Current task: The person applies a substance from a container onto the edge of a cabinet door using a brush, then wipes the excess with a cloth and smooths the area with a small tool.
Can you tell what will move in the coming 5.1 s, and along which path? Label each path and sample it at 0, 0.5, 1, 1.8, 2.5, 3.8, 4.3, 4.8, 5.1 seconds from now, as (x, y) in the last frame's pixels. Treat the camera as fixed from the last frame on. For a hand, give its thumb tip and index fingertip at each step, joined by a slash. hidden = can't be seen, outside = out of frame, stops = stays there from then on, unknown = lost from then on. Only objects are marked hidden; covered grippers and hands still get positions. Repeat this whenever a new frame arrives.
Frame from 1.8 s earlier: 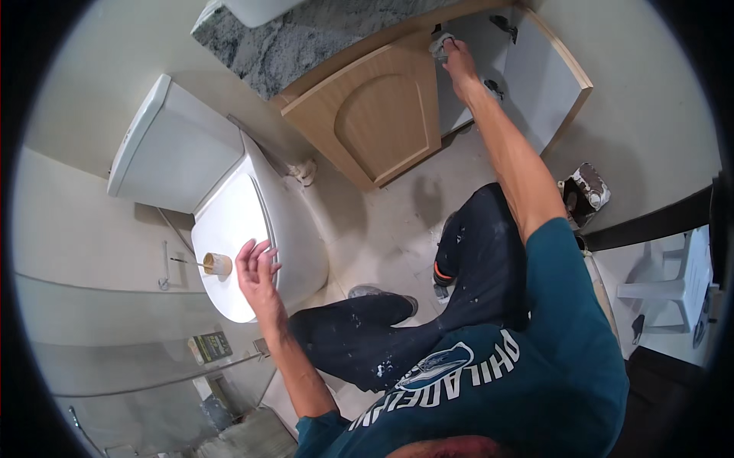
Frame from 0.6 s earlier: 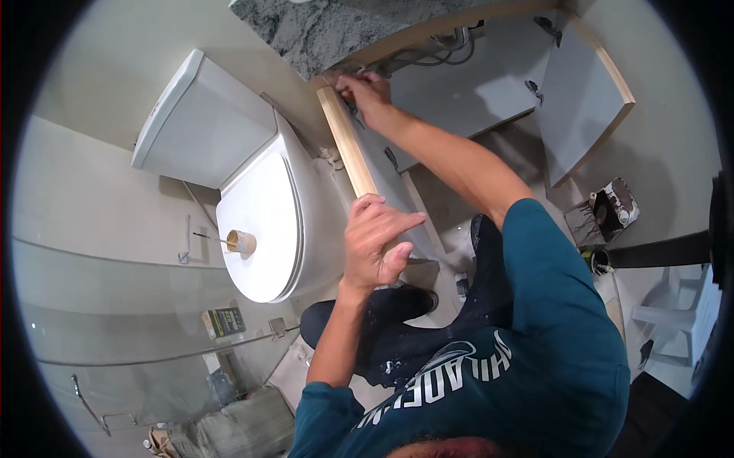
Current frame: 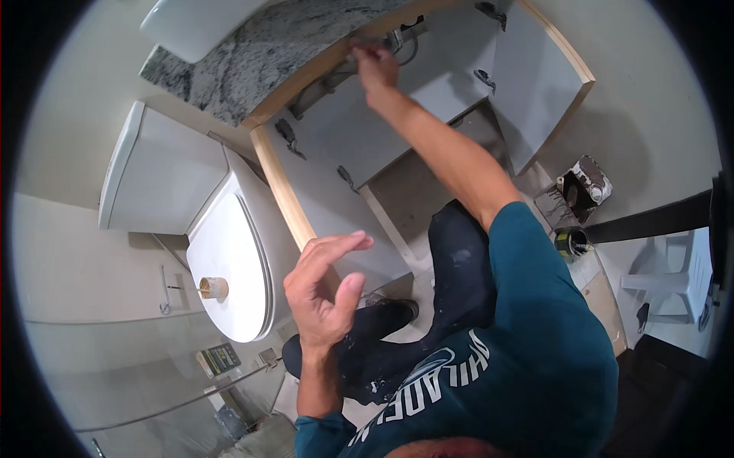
gray crumpled cloth: (362, 46) (398, 35) hidden hidden hidden outside outside hidden hidden
wooden cabinet door with arched groove: (327, 218) (331, 199) (329, 194) (334, 195) (333, 196) (326, 198) stops
left hand: (365, 271)/(358, 238) (373, 254)/(364, 232) (361, 255)/(353, 240) stops
right hand: (358, 40)/(362, 44) (395, 29)/(395, 30) outside outside outside outside outside outside outside

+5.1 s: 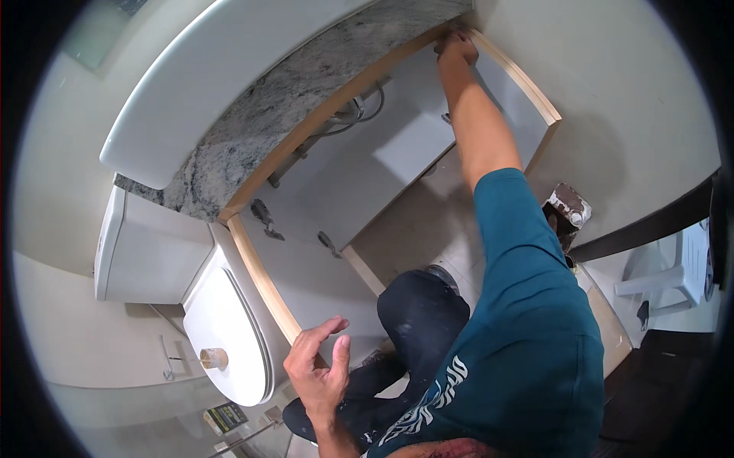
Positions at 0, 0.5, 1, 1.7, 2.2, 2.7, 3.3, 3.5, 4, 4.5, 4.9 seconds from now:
gray crumpled cloth: hidden hidden (469, 22) (493, 38) (515, 56) (418, 194) (262, 199) (262, 194) (376, 108) (420, 159) (498, 255)
left hand: (344, 336)/(335, 321) (343, 338)/(334, 324) (341, 336)/(333, 320) (345, 336)/(332, 320) (336, 335)/(299, 307) (274, 391)/(232, 377) (302, 405)/(275, 388) (302, 401)/(277, 386) (304, 387)/(281, 372) (322, 394)/(299, 379) (370, 334)/(363, 327)
right hand: (462, 32)/(459, 27) (441, 36)/(439, 37) (482, 28)/(488, 27) (470, 23)/(467, 20) (513, 59)/(514, 51) (419, 191)/(417, 177) (250, 204)/(258, 195) (249, 195)/(256, 188) (378, 99)/(377, 98) (428, 141)/(421, 155) (498, 243)/(496, 246)

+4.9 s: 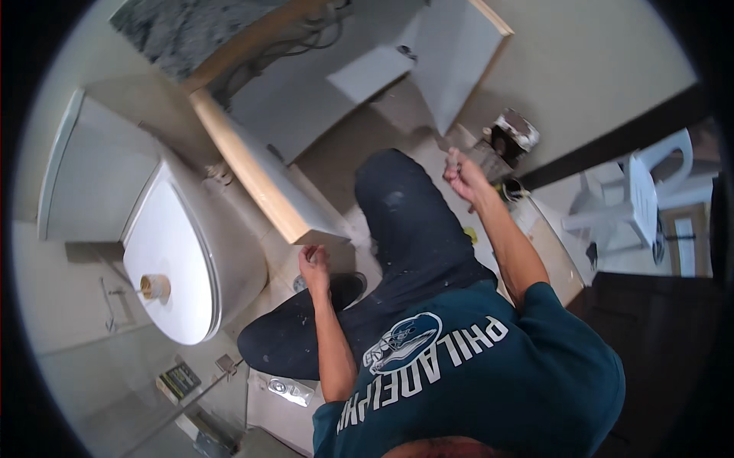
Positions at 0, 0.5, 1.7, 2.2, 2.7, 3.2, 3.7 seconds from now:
gray crumpled cloth: (451, 160) hidden hidden hidden hidden (389, 80) (411, 71)
wooden cabinet door with arched groove: (270, 183) (270, 183) (270, 183) (270, 183) (270, 183) (296, 147) (305, 146)
left hand: (321, 244)/(312, 242) (367, 274)/(356, 273) (360, 282)/(353, 281) (367, 276)/(350, 271) (358, 236)/(302, 240) (401, 204)/(357, 179) (384, 246)/(368, 228)
right hand: (451, 149)/(448, 152) (465, 247)/(466, 246) (391, 25)/(406, 45) (427, 218)/(438, 221) (439, 128)/(448, 139) (359, 103)/(377, 79) (379, 85)/(389, 76)

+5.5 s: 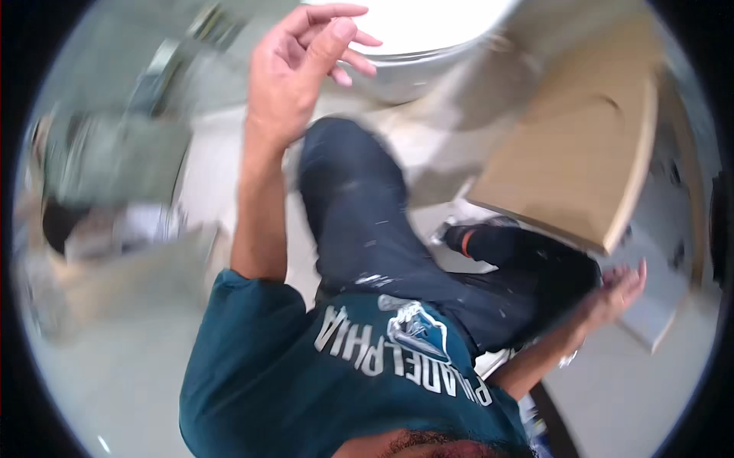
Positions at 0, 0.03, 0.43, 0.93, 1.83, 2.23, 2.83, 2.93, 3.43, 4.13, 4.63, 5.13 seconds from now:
gray crumpled cloth: hidden hidden hidden hidden hidden (457, 153) (525, 114) (531, 112) (533, 110) (542, 108) (571, 98) (576, 91)
left hand: (378, 33)/(391, 23) (326, 64)/(342, 59) (350, 251)/(349, 263) (311, 225)/(303, 236) (301, 102)/(301, 109) outside outside outside outside (541, 5)/outside (541, 13)/outside (542, 18)/(539, 7)
right hand: (629, 276)/(630, 262) (633, 272)/(633, 257) (599, 293)/(589, 286) (538, 323)/(528, 320) (534, 336)/(541, 330) (469, 157)/(464, 150) (532, 120)/(529, 120) (534, 119)/(532, 120) (539, 114)/(538, 117) (551, 115)/(546, 112) (581, 105)/(576, 98) (583, 103)/(580, 99)

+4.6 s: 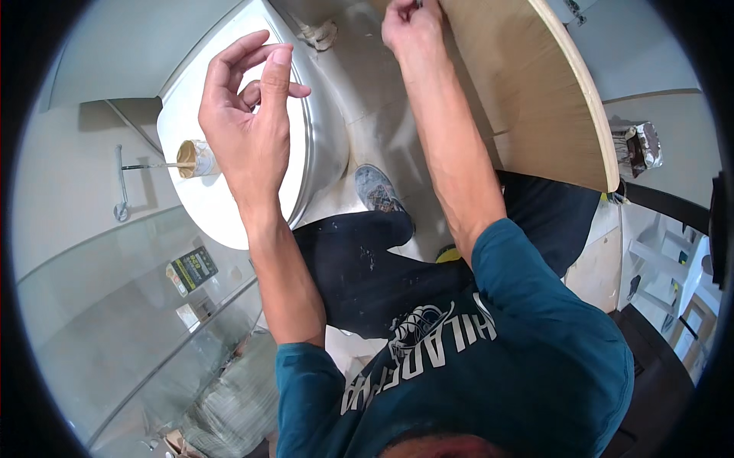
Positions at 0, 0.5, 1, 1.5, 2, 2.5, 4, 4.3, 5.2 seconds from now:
gray crumpled cloth: (415, 3) outside (411, 37) (394, 97) (376, 96) (435, 26) (455, 121) (460, 123) (478, 131)
wooden cabinet door with arched groove: (522, 86) (522, 86) (522, 86) (522, 86) (522, 86) (477, 69) (481, 75) (481, 77) (495, 66)
left hand: (288, 48)/(267, 39) (296, 49)/(280, 36) (328, 60)/(307, 40) (346, 73)/(326, 56) (384, 100)/(376, 98) (425, 39)/(415, 27) (462, 123)/(457, 123) (481, 189)/(479, 190) (482, 151)/(476, 132)
right hand: outside outside (423, 36)/(417, 37) (401, 93)/(398, 94) (384, 111)/(377, 101) (651, 167)/(644, 131) (663, 178)/(642, 144) (644, 142)/(614, 97) (603, 147)/(578, 119)

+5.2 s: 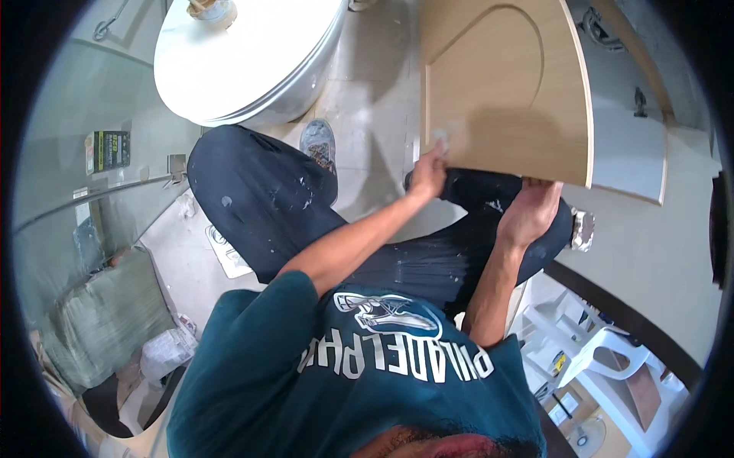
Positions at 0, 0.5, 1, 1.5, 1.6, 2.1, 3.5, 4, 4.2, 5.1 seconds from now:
gray crumpled cloth: (442, 141) (411, 146) (320, 134) (242, 58) stops
wooden cabinet door with arched groove: (502, 86) (494, 84) (495, 87) (495, 75) (495, 75) (513, 83) (537, 73) stops
small cup of beige paint: (213, 11) (213, 11) (213, 11) (208, 7) (213, 4) outside (447, 94) (428, 74) (429, 65) (436, 71)
thin paintbrush: outside outside outside outside outside hidden (485, 57) (500, 74) (504, 80) (528, 55)
left hand: (438, 156)/(441, 139) (416, 160)/(420, 152) (303, 113)/(319, 107) (233, 20)/(190, 11) (234, 10)/(208, 4) outside (446, 128)/(452, 82) (424, 100)/(434, 50) (426, 88)/(439, 39) (430, 103)/(440, 52)
right hand: (561, 183)/(547, 156) (544, 182)/(541, 160) (580, 183)/(579, 164) (611, 216)/(610, 200) (586, 213)/(591, 197) (558, 165)/(598, 145) (515, 95)/(520, 74) (471, 86)/(478, 72) (479, 85)/(484, 70) (533, 54)/(534, 45)

